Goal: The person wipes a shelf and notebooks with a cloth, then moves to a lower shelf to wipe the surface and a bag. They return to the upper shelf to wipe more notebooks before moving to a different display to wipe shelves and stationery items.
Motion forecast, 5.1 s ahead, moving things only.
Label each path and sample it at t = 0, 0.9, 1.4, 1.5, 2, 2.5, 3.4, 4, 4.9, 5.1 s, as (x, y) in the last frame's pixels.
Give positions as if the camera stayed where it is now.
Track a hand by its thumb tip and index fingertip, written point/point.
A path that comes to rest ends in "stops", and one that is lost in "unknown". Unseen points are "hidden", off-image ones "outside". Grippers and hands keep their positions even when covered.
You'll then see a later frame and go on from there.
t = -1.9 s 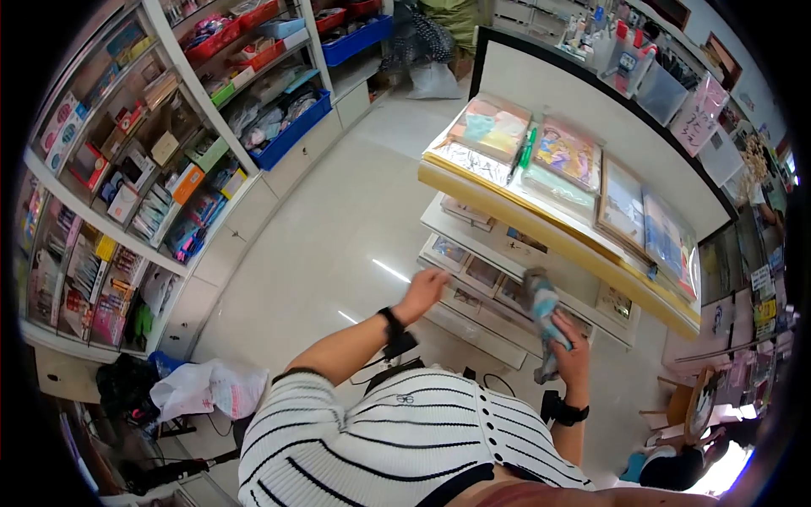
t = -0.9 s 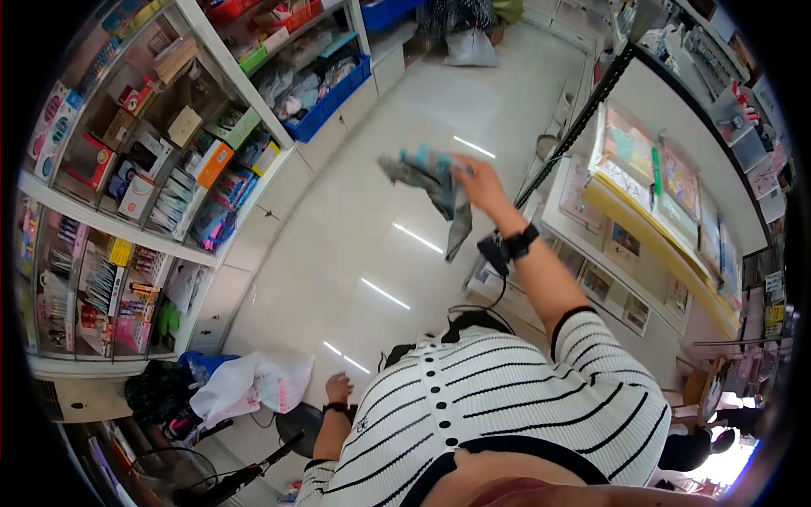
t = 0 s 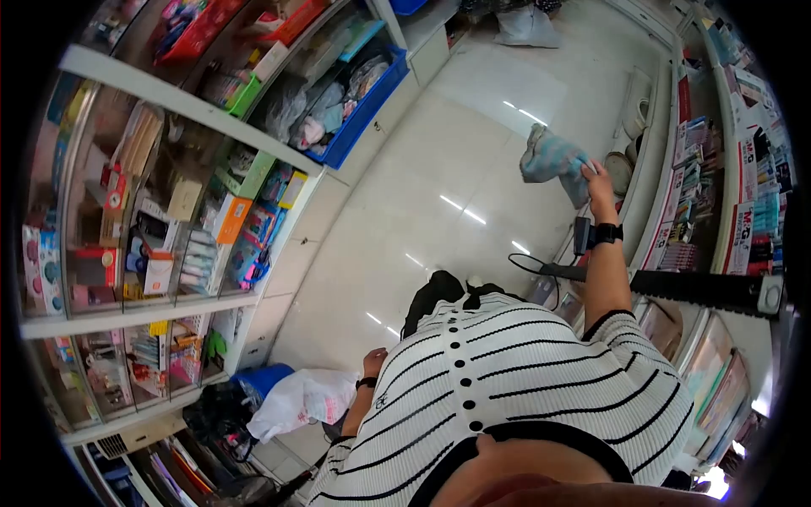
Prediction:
blue and grey striped cloth: (553, 161) (603, 112) outside outside outside outside outside outside outside outside
left hand: (384, 351)/(383, 347) (401, 94)/(402, 95) (515, 9)/(516, 1) outside outside outside outside outside outside outside/(412, 3)
right hand: (582, 165)/(582, 158) (625, 115)/(627, 110) (562, 3)/outside outside outside outside outside outside outside outside

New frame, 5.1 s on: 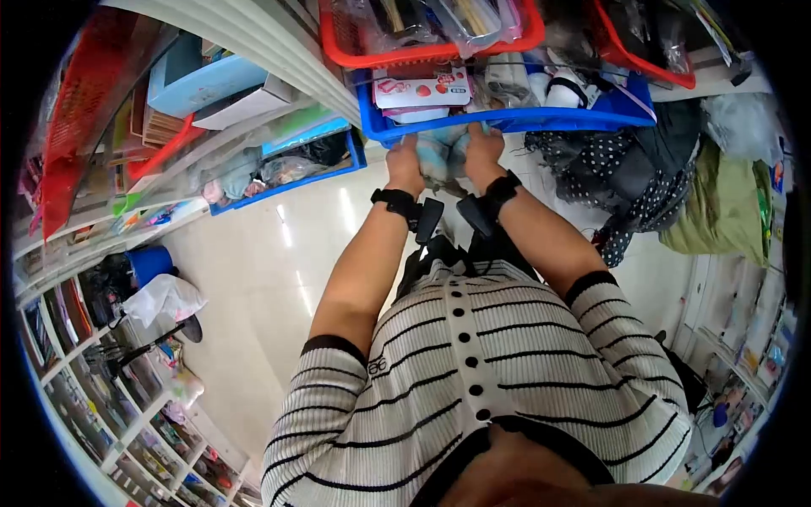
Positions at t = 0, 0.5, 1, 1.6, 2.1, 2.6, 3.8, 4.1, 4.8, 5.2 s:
blue and grey striped cloth: (442, 152) (388, 162) (410, 166) outside outside outside (647, 187) (661, 180) (696, 177) hidden
left hand: (422, 143)/(414, 136) (353, 144)/(360, 146) (362, 179)/(358, 171) unknown
right hand: (469, 121)/(476, 128) (403, 143)/(413, 146) (446, 137)/(452, 118) outside outside outside (670, 179)/(682, 145) (655, 182)/(698, 138) (715, 173)/(700, 144) unknown

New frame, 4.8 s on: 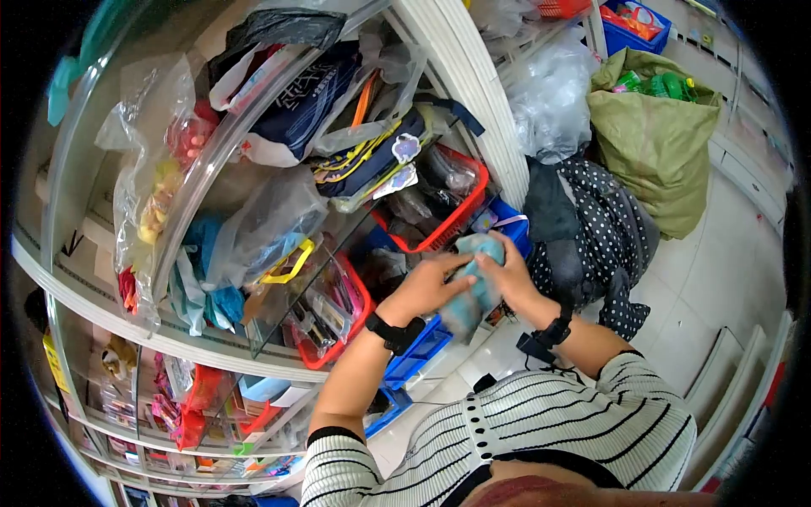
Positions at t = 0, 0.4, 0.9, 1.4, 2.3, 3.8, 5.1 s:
blue and grey striped cloth: (471, 281) (481, 89) (476, 99) (480, 97) (480, 91) (494, 107) (514, 178)
left hand: (470, 279)/(470, 259) (391, 193)/(409, 160) (386, 190)/(405, 164) stops
right hand: (481, 255)/(486, 237) (464, 76)/(465, 44) (468, 77)/(467, 57) (469, 71)/(472, 53) (473, 66)/(468, 44) (500, 121)/(478, 100) (510, 189)/(503, 164)

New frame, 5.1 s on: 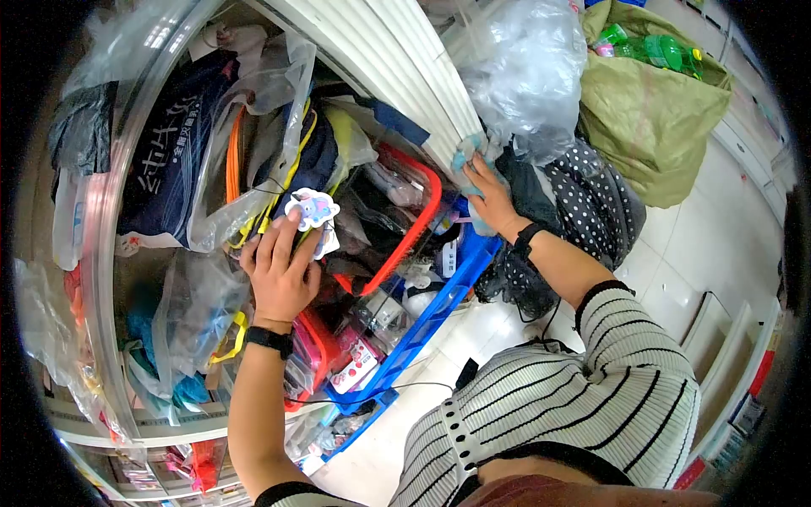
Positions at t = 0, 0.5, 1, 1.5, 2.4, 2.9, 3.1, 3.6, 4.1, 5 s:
blue and grey striped cloth: (476, 180) (419, 92) (477, 174) (416, 76) (430, 102) (434, 114) (451, 127) (495, 188) (485, 205) (479, 190)
right hand: (471, 193)/(460, 164) (404, 83)/(394, 37) (475, 169)/(486, 141) (404, 101)/(376, 62) (422, 119)/(390, 97) (442, 141)/(410, 128) (451, 150)/(420, 142) (498, 206)/(494, 184) (481, 203)/(477, 179) (473, 203)/(471, 174)

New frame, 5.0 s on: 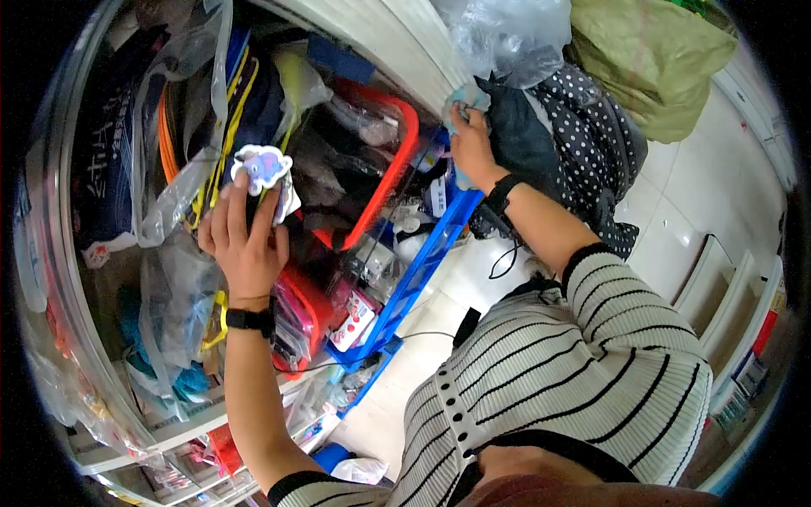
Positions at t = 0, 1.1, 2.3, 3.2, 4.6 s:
blue and grey striped cloth: (464, 120) (465, 121) (471, 128) (483, 205) (424, 359)
left hand: (272, 222)/(274, 187) (279, 218)/(272, 185) (274, 221)/(276, 187) (266, 228)/(269, 193) (521, 451)/(527, 447)
right hand: (458, 135)/(453, 104) (455, 107)/(461, 101) (460, 116)/(465, 110) (479, 175)/(481, 167) (404, 365)/(397, 353)

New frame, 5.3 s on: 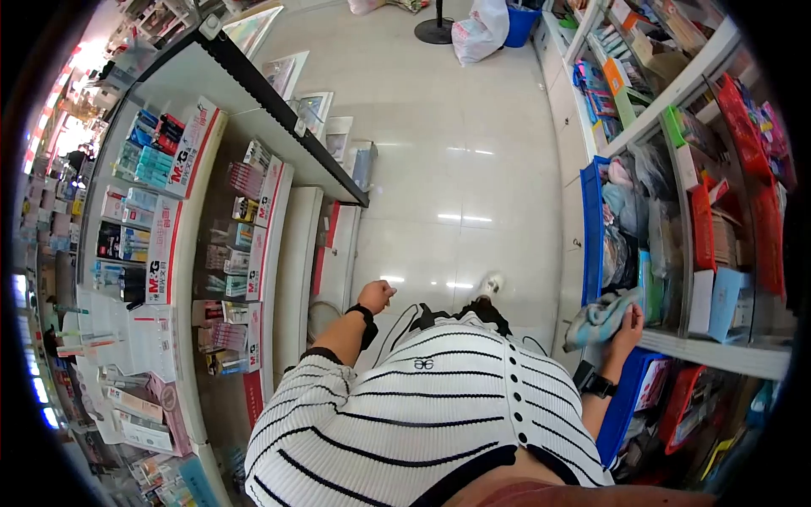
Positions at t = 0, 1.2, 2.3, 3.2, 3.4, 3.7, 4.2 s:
blue and grey striped cloth: (598, 323) (423, 44) (315, 43) (311, 36) (294, 33) (288, 33) (295, 25)
left hand: (395, 290)/(389, 294) (315, 75)/(308, 69) (293, 72)/(276, 72) (276, 83)/(278, 86) (267, 73)/(266, 79) (259, 59)/(258, 68) (285, 61)/(277, 75)
right hand: (630, 308)/(631, 302) (428, 26)/(418, 31) (308, 45)/(296, 50) (305, 39)/(294, 48) (297, 30)/(289, 40) (289, 31)/(279, 40) (295, 23)/(287, 33)

